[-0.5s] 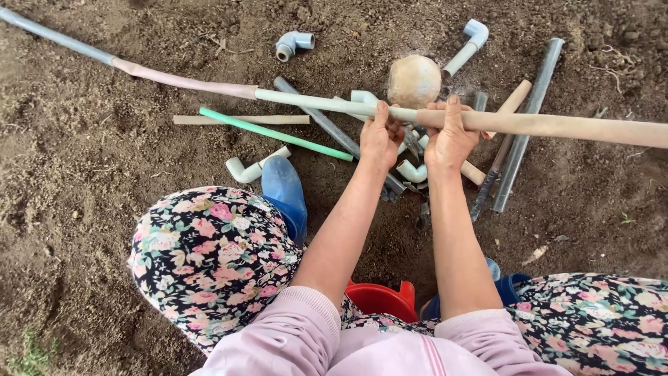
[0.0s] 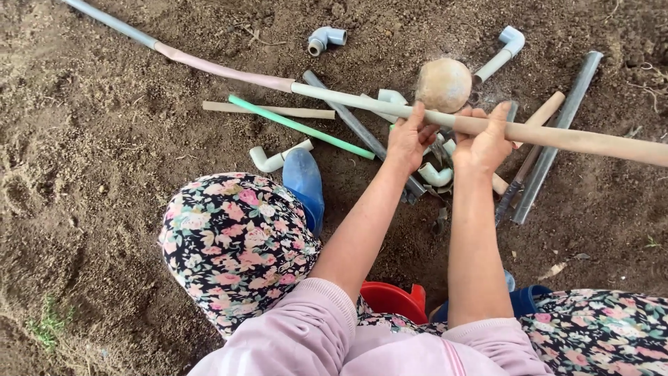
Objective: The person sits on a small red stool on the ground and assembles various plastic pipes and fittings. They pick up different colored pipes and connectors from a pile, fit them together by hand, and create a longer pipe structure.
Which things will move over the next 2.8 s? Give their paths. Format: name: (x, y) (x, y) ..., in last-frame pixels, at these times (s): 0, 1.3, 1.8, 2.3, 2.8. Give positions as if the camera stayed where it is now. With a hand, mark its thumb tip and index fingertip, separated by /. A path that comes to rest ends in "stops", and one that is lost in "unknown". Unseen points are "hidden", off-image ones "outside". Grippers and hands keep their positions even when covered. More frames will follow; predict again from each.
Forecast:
long multicolored joined pipe: (293, 87) (475, 133) (507, 150) (561, 126) (561, 126)
left hand: (416, 100)/(415, 110) (444, 124)/(440, 131) (364, 120)/(369, 124) (385, 125)/(393, 131) (357, 127)/(363, 131)
right hand: (508, 103)/(495, 119) (551, 132)/(547, 134) (585, 154)/(574, 156) (549, 148)/(534, 152) (532, 123)/(528, 139)

